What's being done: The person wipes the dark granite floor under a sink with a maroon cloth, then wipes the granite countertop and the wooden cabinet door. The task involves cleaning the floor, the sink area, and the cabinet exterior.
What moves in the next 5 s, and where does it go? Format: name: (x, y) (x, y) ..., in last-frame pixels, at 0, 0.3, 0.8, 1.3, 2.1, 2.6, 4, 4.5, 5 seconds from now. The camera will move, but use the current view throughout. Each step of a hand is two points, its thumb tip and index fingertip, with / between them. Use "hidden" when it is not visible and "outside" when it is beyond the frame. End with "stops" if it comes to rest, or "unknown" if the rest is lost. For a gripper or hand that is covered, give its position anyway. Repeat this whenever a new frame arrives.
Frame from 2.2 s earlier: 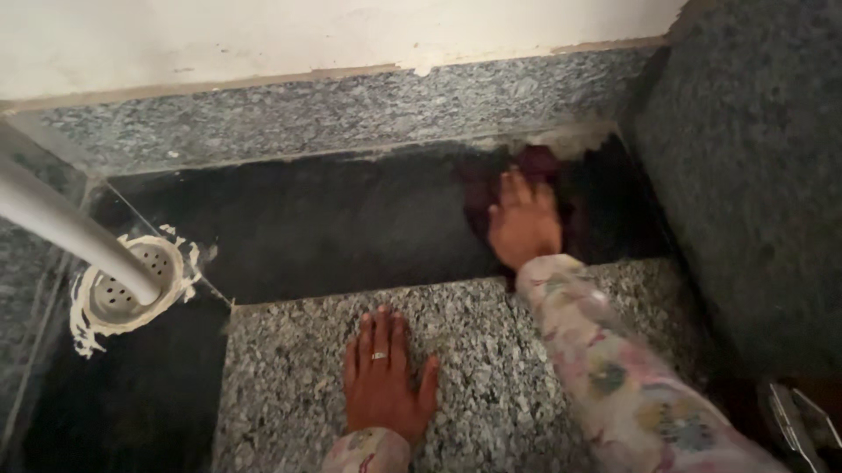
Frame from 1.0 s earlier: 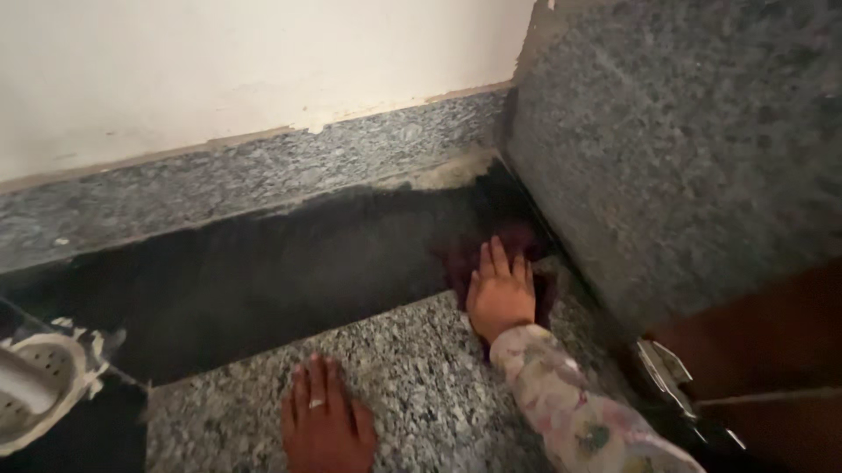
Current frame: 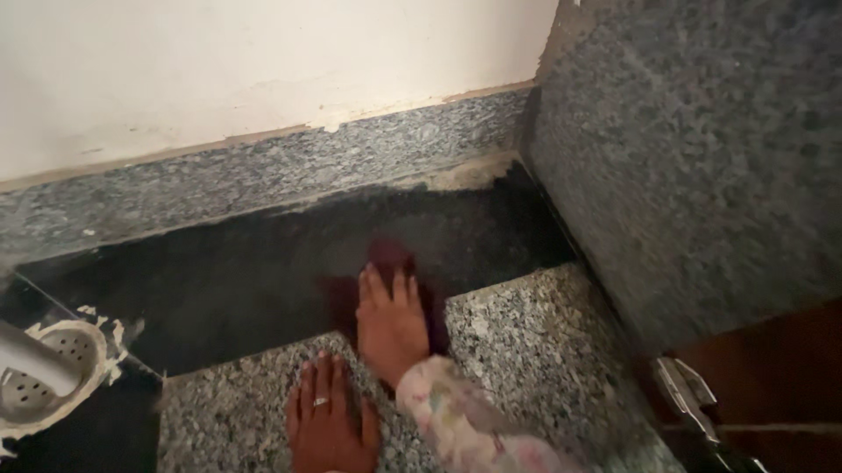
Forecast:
maroon cloth: (385, 300) (420, 349) (517, 255) (544, 303) (519, 225) (543, 303) (530, 323) (521, 255) (454, 268)
left hand: (363, 396)/(333, 361) (360, 400)/(331, 364) (355, 393)/(325, 362) (364, 395)/(331, 363) (364, 369)/(317, 358) (368, 371)/(313, 351) (367, 375)/(312, 350) (370, 372)/(315, 344) (367, 373)/(308, 344)
right hand: (361, 311)/(368, 271) (397, 372)/(390, 329) (494, 263)/(500, 232) (521, 316)/(540, 282) (501, 240)/(503, 208) (521, 308)/(537, 276) (503, 333)/(524, 299) (496, 262)/(509, 231) (433, 291)/(431, 256)

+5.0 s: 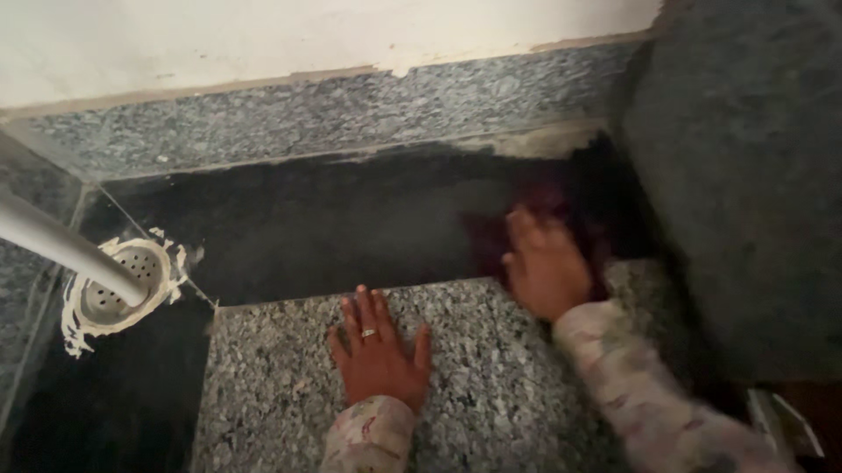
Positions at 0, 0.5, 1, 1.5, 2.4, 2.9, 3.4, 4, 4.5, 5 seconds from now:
maroon cloth: (537, 236) (544, 207) (541, 165) (574, 177) (581, 169) (580, 185) (559, 165) (545, 163) (576, 172) (545, 222)
left hand: (425, 326)/(373, 286) (424, 328)/(374, 295) (425, 327)/(371, 292) (421, 326)/(365, 287) (422, 328)/(372, 297) (439, 288)/(387, 247) (447, 288)/(392, 250) (442, 287)/(389, 246) (447, 286)/(394, 244) (447, 290)/(397, 245)
right hand: (509, 258)/(513, 218) (514, 225)/(524, 187) (516, 174)/(518, 141) (544, 184)/(560, 151) (554, 171)/(564, 140) (543, 194)/(565, 165) (533, 172)/(544, 141) (527, 183)/(530, 155) (554, 178)/(564, 148) (525, 240)/(528, 207)

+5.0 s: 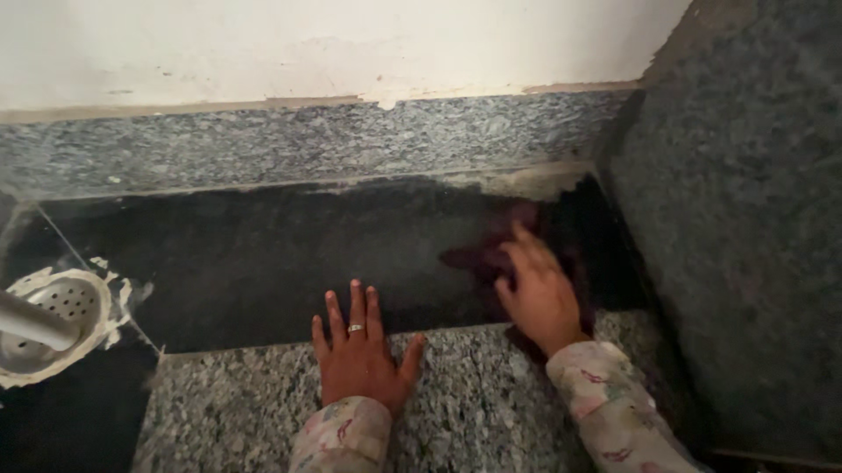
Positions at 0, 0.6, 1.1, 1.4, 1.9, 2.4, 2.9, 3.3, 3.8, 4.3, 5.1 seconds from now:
maroon cloth: (522, 263) (488, 235) (593, 263) (586, 217) (586, 270) (561, 227) (444, 276) (574, 239) (448, 263) (562, 262) (548, 239)
right hand: (502, 280)/(505, 246) (471, 253)/(475, 219) (570, 260)/(595, 231) (561, 225)/(580, 193) (555, 271)/(587, 242) (534, 244)/(545, 206) (436, 300)/(425, 259) (553, 249)/(569, 217) (432, 283)/(431, 242) (537, 272)/(554, 237) (526, 255)/(537, 217)

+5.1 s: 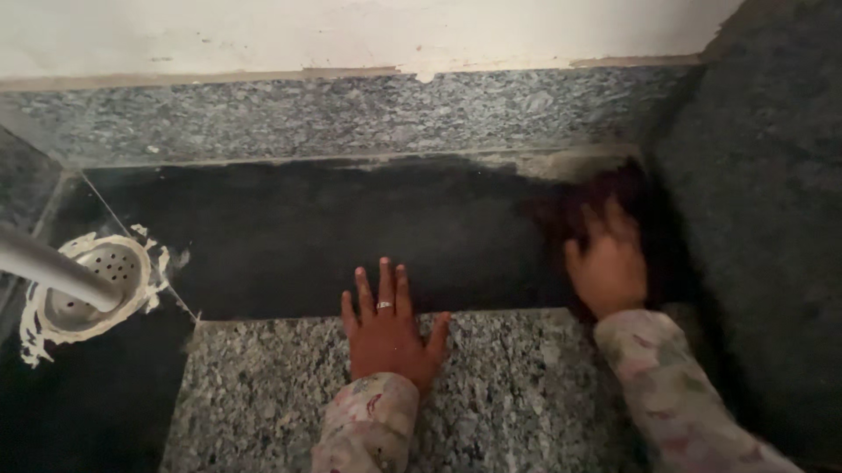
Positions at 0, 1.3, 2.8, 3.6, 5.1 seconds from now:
maroon cloth: (596, 227) (612, 232) (471, 209) (542, 184) (381, 253)
left hand: (446, 313)/(398, 261) (450, 313)/(400, 263) (432, 304)/(402, 260) (432, 297)/(402, 253) (326, 322)/(291, 285)
right hand: (570, 243)/(586, 204) (585, 240)/(607, 208) (462, 232)/(451, 197) (523, 192)/(525, 160) (347, 266)/(357, 226)

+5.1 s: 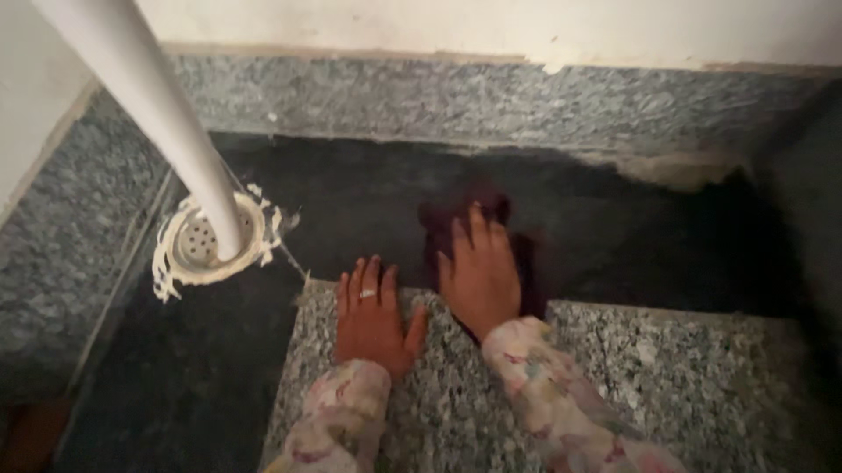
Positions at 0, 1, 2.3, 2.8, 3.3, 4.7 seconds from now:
maroon cloth: (479, 250) (515, 209) (646, 206) (432, 180) (449, 247) (273, 248)
left hand: (419, 307)/(389, 267) (405, 311)/(377, 269) (423, 301)/(390, 263) (409, 305)/(374, 265) (394, 306)/(360, 261) (292, 314)/(222, 275)
right hand: (443, 256)/(459, 220) (490, 209)/(500, 182) (620, 208)/(634, 186) (407, 190)/(404, 162) (440, 263)/(428, 230) (255, 269)/(236, 251)

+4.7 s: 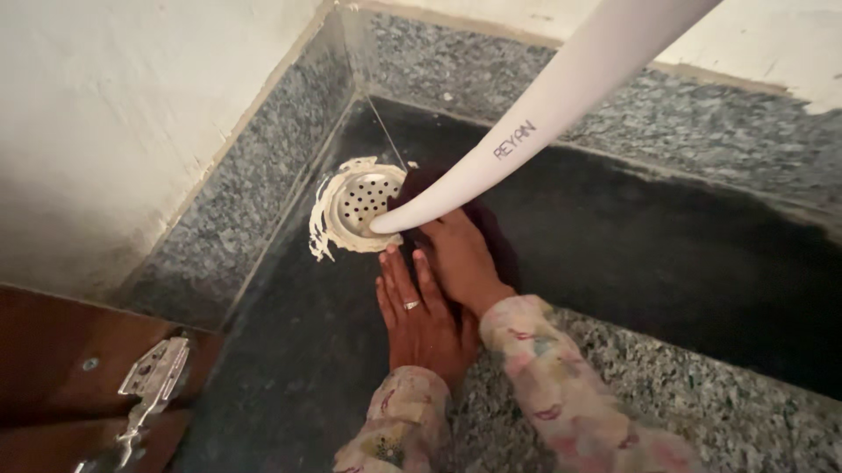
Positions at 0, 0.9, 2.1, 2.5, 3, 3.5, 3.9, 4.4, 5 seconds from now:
maroon cloth: (450, 226) (516, 282) (531, 253) (542, 364) (708, 333) (526, 292) (579, 357) (561, 248) (642, 328)
left hand: (470, 305)/(413, 250) (452, 311)/(417, 252) (451, 306)/(436, 261) (444, 306)/(435, 259) (450, 301)/(439, 259) (448, 303)/(435, 261) (450, 300)/(436, 257) stops
right hand: (428, 244)/(413, 221) (491, 288)/(489, 244) (505, 258)/(499, 221) (508, 380)/(489, 342) (691, 305)/(733, 254) (492, 293)/(496, 245) (562, 362)/(543, 316) (541, 237)/(538, 197) (627, 321)/(620, 282)

